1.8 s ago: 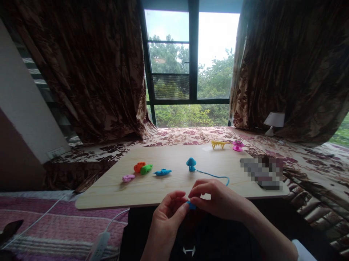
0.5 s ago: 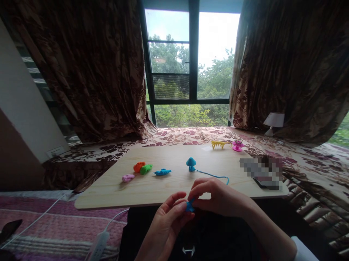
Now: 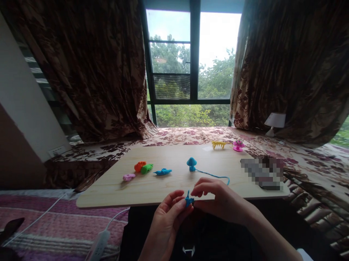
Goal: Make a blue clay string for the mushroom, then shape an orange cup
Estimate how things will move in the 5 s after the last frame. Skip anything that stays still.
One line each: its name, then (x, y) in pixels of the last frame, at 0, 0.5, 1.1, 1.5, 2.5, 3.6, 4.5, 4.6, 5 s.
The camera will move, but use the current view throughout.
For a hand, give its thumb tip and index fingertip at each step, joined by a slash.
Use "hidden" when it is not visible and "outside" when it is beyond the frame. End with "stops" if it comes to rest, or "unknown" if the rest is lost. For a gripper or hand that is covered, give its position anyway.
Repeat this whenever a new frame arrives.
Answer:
small blue clay figure with prongs: (189, 200) (191, 201) (191, 201) (189, 201) (194, 202) (195, 203) (179, 176) (178, 172) (180, 167)
left hand: (188, 200)/(182, 192) (193, 204)/(189, 197) (193, 203)/(190, 198) (194, 203)/(187, 197) (197, 203)/(190, 196) (194, 202)/(189, 195) (181, 177)/(178, 171) (181, 174)/(178, 168) (181, 165)/(177, 163)
right hand: (199, 204)/(193, 199) (198, 202)/(194, 205) (195, 199)/(190, 196) (194, 201)/(191, 201) (199, 198)/(194, 197) (202, 198)/(194, 196) (187, 178)/(183, 177) (185, 179)/(182, 173) (184, 174)/(180, 167)

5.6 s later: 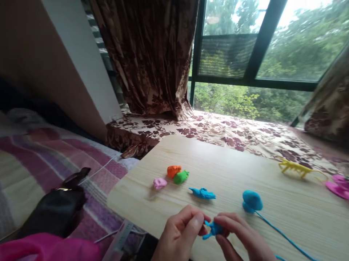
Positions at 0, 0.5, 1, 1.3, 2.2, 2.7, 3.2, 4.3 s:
small blue clay figure with prongs: (214, 229) outside outside outside hidden outside hidden hidden
left hand: (203, 214)/(211, 223) outside outside outside unknown
right hand: (222, 237)/(218, 222) outside outside unknown

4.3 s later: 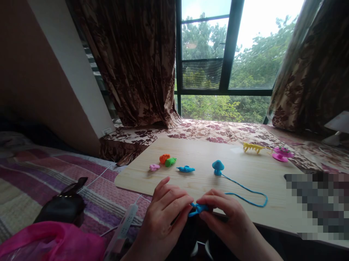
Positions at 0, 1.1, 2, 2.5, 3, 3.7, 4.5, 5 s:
small blue clay figure with prongs: (199, 209) (200, 211) (201, 211) (203, 211) (204, 210) (204, 211) (227, 206) (230, 195)
left hand: (185, 207)/(195, 204) (190, 212)/(195, 207) (193, 211)/(196, 210) (188, 211)/(190, 207) (197, 218)/(199, 218) (191, 218)/(200, 213) (225, 214)/(221, 206) unknown
right hand: (205, 214)/(196, 208) (206, 215)/(199, 212) (207, 216)/(200, 213) (209, 216)/(203, 210) (210, 216)/(203, 209) (209, 218)/(201, 212) (236, 209)/(229, 204) (233, 199)/(229, 194)

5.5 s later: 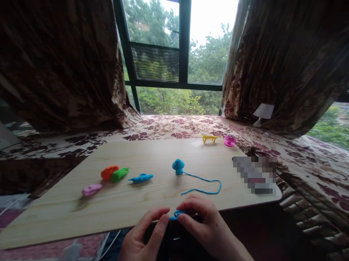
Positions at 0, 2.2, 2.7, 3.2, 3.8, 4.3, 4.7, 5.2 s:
small blue clay figure with prongs: (177, 215) (199, 225) (198, 222) (198, 221) (165, 220) (166, 234) stops
blue clay mushroom with string: (178, 167) (168, 152) (166, 153) stops
blue clay fish: (142, 178) (142, 178) (139, 175) (135, 172) stops
left hand: (166, 219)/(165, 211) (169, 158)/(161, 141) unknown
right hand: (181, 217)/(177, 214) (204, 227)/(199, 222) unknown

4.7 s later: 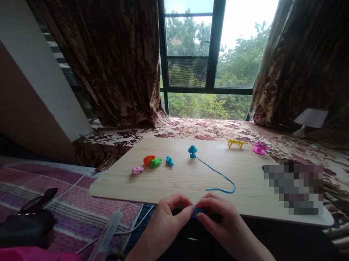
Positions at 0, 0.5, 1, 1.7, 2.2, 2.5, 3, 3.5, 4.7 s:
small blue clay figure with prongs: (197, 212) (197, 210) (199, 208) (198, 197) (198, 198) (200, 204) (190, 211) (188, 198) (179, 202)
left hand: (193, 207)/(195, 210) (189, 203)/(193, 211) (193, 204)/(193, 213) (190, 191)/(191, 202) (191, 194)/(193, 201) (191, 200)/(194, 201) (181, 207)/(186, 208) (179, 194)/(181, 191) (184, 204)/(183, 198)
right hand: (201, 216)/(197, 215) (204, 213)/(199, 211) (203, 211)/(199, 209) (203, 201)/(199, 196) (202, 202)/(198, 198) (206, 208)/(201, 203) (197, 214)/(191, 209) (191, 202)/(187, 194) (187, 202)/(183, 206)

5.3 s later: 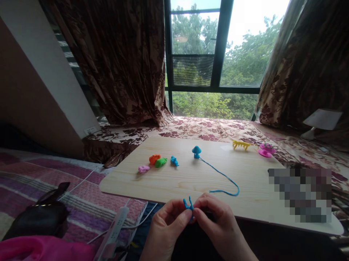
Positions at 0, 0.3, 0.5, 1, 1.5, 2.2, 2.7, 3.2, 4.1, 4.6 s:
small blue clay figure with prongs: (190, 208) (190, 213) (194, 214) (196, 220) (197, 226) (196, 224) (196, 227) (192, 223) (191, 222) (188, 224)
left hand: (193, 210)/(190, 207) (193, 213)/(191, 208) (193, 212)/(194, 208) (196, 216)/(198, 213) (198, 223)/(197, 219) (197, 225)/(195, 222) (197, 225)/(198, 218) (194, 221)/(195, 214) (191, 224)/(190, 217) (188, 228)/(186, 226)
right hand: (197, 211)/(194, 216) (198, 205)/(195, 208) (206, 206)/(197, 198) (205, 221)/(200, 216) (203, 227)/(199, 229) (200, 221)/(199, 224) (202, 214)/(199, 218) (200, 219)/(194, 217) (200, 226)/(192, 223) (195, 230)/(189, 236)

